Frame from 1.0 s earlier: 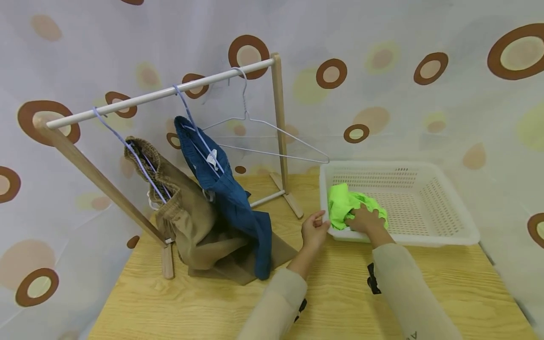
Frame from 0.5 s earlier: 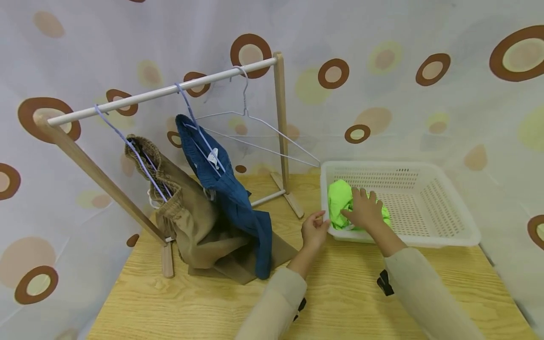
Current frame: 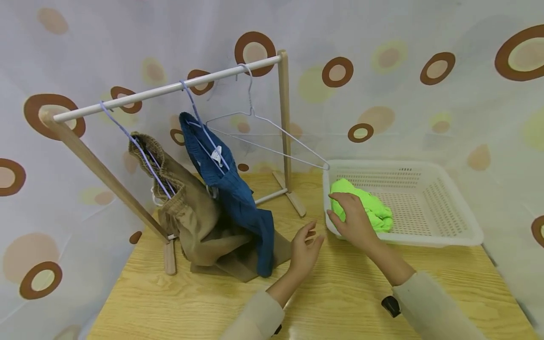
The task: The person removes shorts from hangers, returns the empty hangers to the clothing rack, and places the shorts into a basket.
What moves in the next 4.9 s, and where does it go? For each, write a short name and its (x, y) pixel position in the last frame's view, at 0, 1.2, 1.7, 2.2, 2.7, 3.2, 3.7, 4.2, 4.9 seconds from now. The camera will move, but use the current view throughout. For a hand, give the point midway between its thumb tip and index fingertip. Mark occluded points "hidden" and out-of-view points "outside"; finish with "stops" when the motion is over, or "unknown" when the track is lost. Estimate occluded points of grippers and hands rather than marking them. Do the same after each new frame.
dark blue drawstring shorts: (232, 192) (232, 192) (233, 191) (232, 192) (232, 190) (232, 192) (236, 191) (257, 187) (288, 218)
blue wire hanger: (206, 133) (206, 133) (208, 134) (207, 135) (207, 137) (204, 142) (206, 136) (230, 130) (274, 159)
left hand: (324, 225) (210, 238) (144, 209) (128, 189) (126, 186) (133, 187) stops
right hand: (333, 202) (259, 182) (249, 180) (247, 182) (248, 183) (250, 182) (259, 175) (295, 170) (352, 198)

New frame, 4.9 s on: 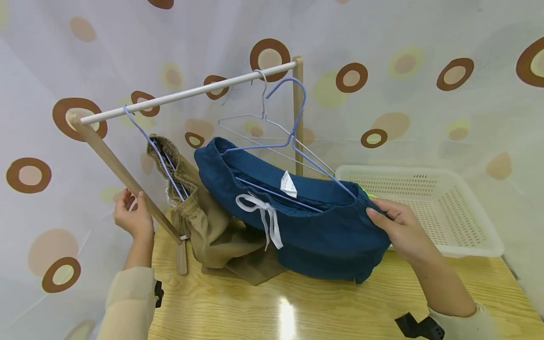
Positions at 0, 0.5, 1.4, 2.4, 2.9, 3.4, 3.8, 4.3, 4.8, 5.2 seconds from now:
dark blue drawstring shorts: (299, 222) (331, 244) (338, 249) (360, 266) (356, 271) (355, 263) (354, 263) (360, 268) (360, 272) (353, 277)
blue wire hanger: (287, 162) (319, 192) (328, 201) (338, 228) (328, 234) (319, 234) (312, 230) (310, 228) (304, 220) (311, 217)
left hand: (147, 189) (169, 181) (231, 185) (281, 232) (287, 237) (278, 237) (269, 238) (267, 238) (268, 236) (273, 233)
right hand: (365, 203) (404, 228) (414, 234) (436, 241) unknown

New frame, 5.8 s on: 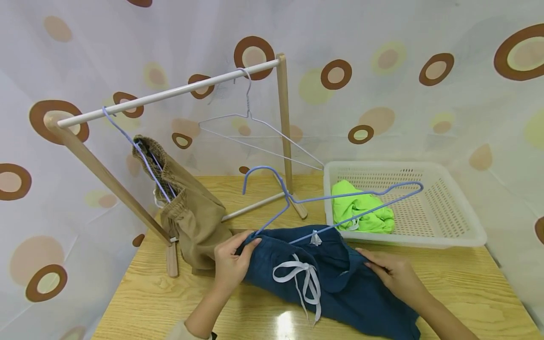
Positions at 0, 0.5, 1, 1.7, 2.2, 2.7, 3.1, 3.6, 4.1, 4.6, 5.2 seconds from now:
dark blue drawstring shorts: (332, 279) (327, 280) (330, 279) (335, 280) (334, 280) (332, 277) (334, 275) (331, 275) (327, 279) (326, 280) (303, 281)
blue wire hanger: (302, 216) (302, 218) (303, 219) (318, 233) (323, 233) (352, 231) (379, 230) (401, 214) (396, 208) (369, 209) (344, 196)
right hand: (364, 254) (360, 260) (407, 219) (426, 229) (433, 233) (468, 240) (501, 248) (525, 251) (516, 245) (491, 239) (461, 234)

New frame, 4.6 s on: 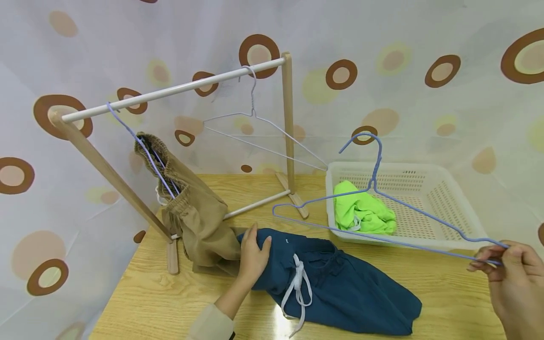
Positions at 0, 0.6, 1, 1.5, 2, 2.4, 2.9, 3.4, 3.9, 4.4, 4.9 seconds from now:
dark blue drawstring shorts: (330, 280) (309, 280) stops
blue wire hanger: (372, 211) (347, 196) (329, 195) (301, 190) (273, 177) (264, 152) (237, 140) (226, 139) (222, 147) (225, 144) (228, 141)
left hand: (270, 227) (253, 214) (212, 201) (168, 191) (147, 192) (130, 191) (137, 192) (146, 192) (147, 195) (148, 199) (148, 199)
right hand: (494, 243) (465, 237) (443, 234) (411, 225) (375, 216) (353, 204) (315, 194) (291, 186) (285, 187) (284, 189) (297, 187)

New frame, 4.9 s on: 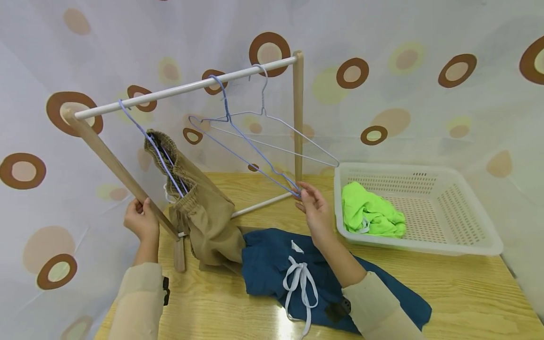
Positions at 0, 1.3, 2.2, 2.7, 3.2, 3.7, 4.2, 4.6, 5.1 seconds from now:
dark blue drawstring shorts: (323, 280) (324, 276) (319, 279) (332, 284) (334, 286) (337, 290) (349, 293) (372, 286) (422, 216)
left hand: (156, 196) (157, 196) (156, 196) (157, 196) (160, 201) (218, 216) (258, 222) (272, 219) (294, 214)
right hand: (307, 187) (309, 281) (311, 268) (331, 264) (336, 266) (347, 266) (364, 265) (401, 253) (470, 195)

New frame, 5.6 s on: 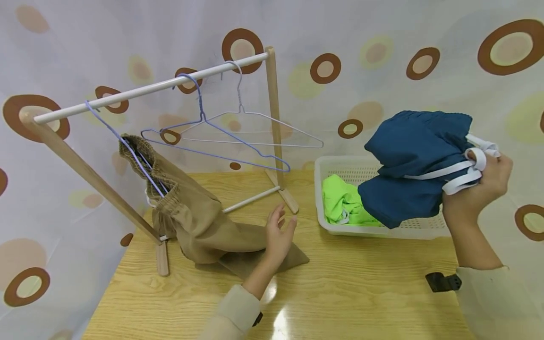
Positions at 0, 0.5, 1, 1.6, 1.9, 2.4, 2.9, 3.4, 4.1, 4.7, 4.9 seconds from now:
dark blue drawstring shorts: (403, 193) (412, 184) (398, 190) (385, 197) (384, 196) (385, 197) (391, 199) stops
left hand: (296, 207) (309, 203) (319, 206) (323, 208) (323, 208) (323, 208) (316, 208) (295, 220) (257, 225) (206, 218) (175, 215)

